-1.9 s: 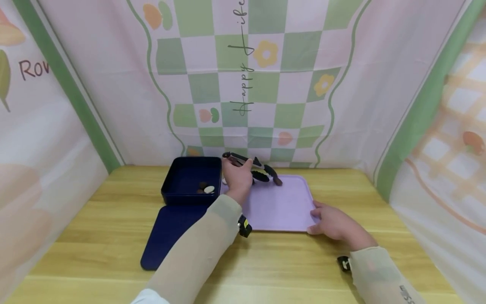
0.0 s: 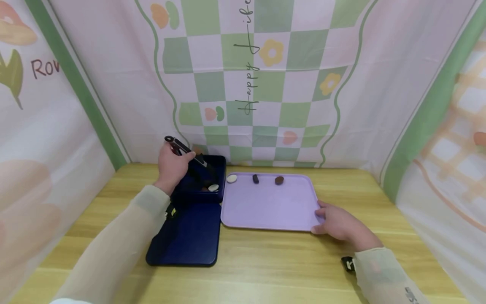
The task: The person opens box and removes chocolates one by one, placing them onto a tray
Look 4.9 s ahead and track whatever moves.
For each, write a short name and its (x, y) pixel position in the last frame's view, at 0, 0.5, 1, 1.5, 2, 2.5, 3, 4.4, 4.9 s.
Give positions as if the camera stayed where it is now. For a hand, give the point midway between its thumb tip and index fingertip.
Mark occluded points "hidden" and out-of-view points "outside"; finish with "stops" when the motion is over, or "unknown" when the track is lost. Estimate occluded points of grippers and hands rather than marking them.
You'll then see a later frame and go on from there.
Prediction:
black and steel tongs: (191, 157) (190, 161) (186, 162) (172, 161) (167, 156) (188, 147) (238, 150) (281, 166) (270, 161)
dark heart-shaped chocolate: (207, 183) (207, 183) (205, 183) (202, 182) (203, 171) (226, 162) (272, 167) (303, 181) (302, 181)
left hand: (197, 150) (198, 152) (193, 152) (175, 152) (165, 147) (186, 135) (237, 139) (286, 158) (275, 154)

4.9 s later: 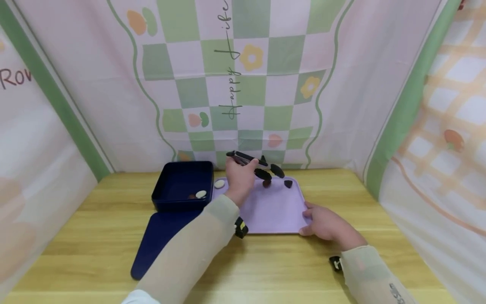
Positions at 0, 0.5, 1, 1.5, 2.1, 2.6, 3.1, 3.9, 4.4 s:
black and steel tongs: (255, 165) (210, 148) (168, 149) (155, 164) (173, 168) (176, 170) (176, 167) (177, 168) (161, 168)
white oval chocolate: (200, 194) (200, 194) (200, 194) (200, 194) (200, 194) (198, 190) (196, 184) stops
left hand: (260, 157) (210, 135) (163, 136) (150, 149) (176, 152) (182, 156) (178, 154) (182, 159) (161, 160)

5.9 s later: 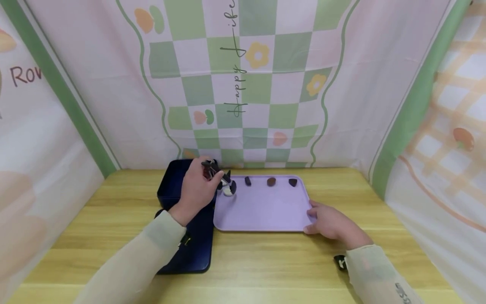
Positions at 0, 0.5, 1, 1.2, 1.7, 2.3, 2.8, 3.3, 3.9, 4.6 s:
black and steel tongs: (219, 177) (224, 176) (221, 175) (213, 166) (179, 160) (180, 173) (179, 173) (177, 173) (168, 173) (166, 171)
brown oval chocolate: (192, 191) (192, 191) (192, 191) (192, 191) (192, 191) (192, 191) (192, 191) (190, 190) (192, 191) (200, 185)
left hand: (228, 166) (231, 167) (228, 165) (216, 157) (184, 150) (185, 163) (187, 163) (186, 163) (170, 164) (168, 161)

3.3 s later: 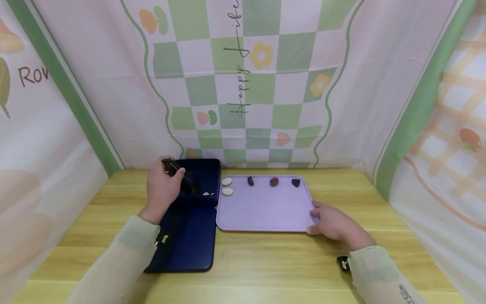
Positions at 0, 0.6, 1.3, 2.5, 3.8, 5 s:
black and steel tongs: (181, 173) (171, 174) (169, 172) (230, 178) (202, 161) (191, 172)
brown oval chocolate: (194, 191) (196, 191) (204, 185) (251, 191) stops
left hand: (189, 163) (174, 164) (171, 162) (234, 168) (203, 152) (199, 161)

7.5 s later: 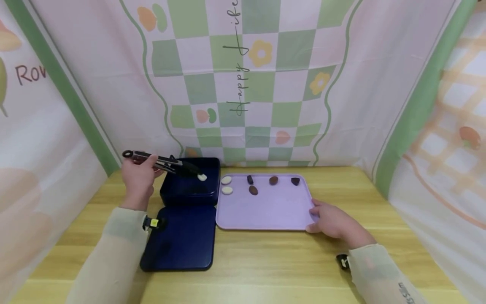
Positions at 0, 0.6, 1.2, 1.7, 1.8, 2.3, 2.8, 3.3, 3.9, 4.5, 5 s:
black and steel tongs: (163, 163) (196, 166) (237, 173) (241, 180) (242, 182) (250, 180) (253, 179) (227, 158) (176, 163) (177, 169) (164, 166)
white oval chocolate: (202, 177) (236, 176) (262, 192) (263, 195) (263, 195) (273, 192) stops
left hand: (163, 154) (194, 156) (236, 165) (242, 172) (243, 172) (251, 173) (254, 170) (224, 147) (179, 148) (182, 154) (173, 153)

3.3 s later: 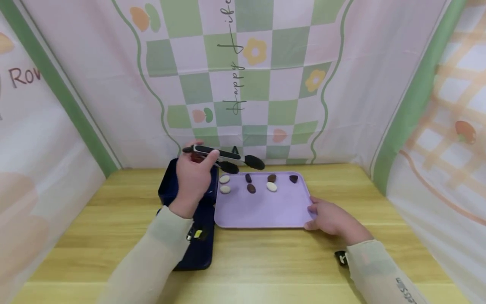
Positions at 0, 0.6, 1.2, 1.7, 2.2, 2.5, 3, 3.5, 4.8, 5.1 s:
black and steel tongs: (223, 157) (172, 163) (174, 169) (161, 166) (170, 167) (170, 168) (167, 168) (167, 167) (177, 158) (209, 160)
small brown chocolate: hidden hidden hidden hidden (181, 192) (181, 192) (181, 192) (181, 192) (223, 165) (251, 166)
left hand: (220, 146) (175, 148) (179, 154) (170, 153) (176, 154) (177, 154) (175, 155) (174, 154) (175, 150) (205, 153)

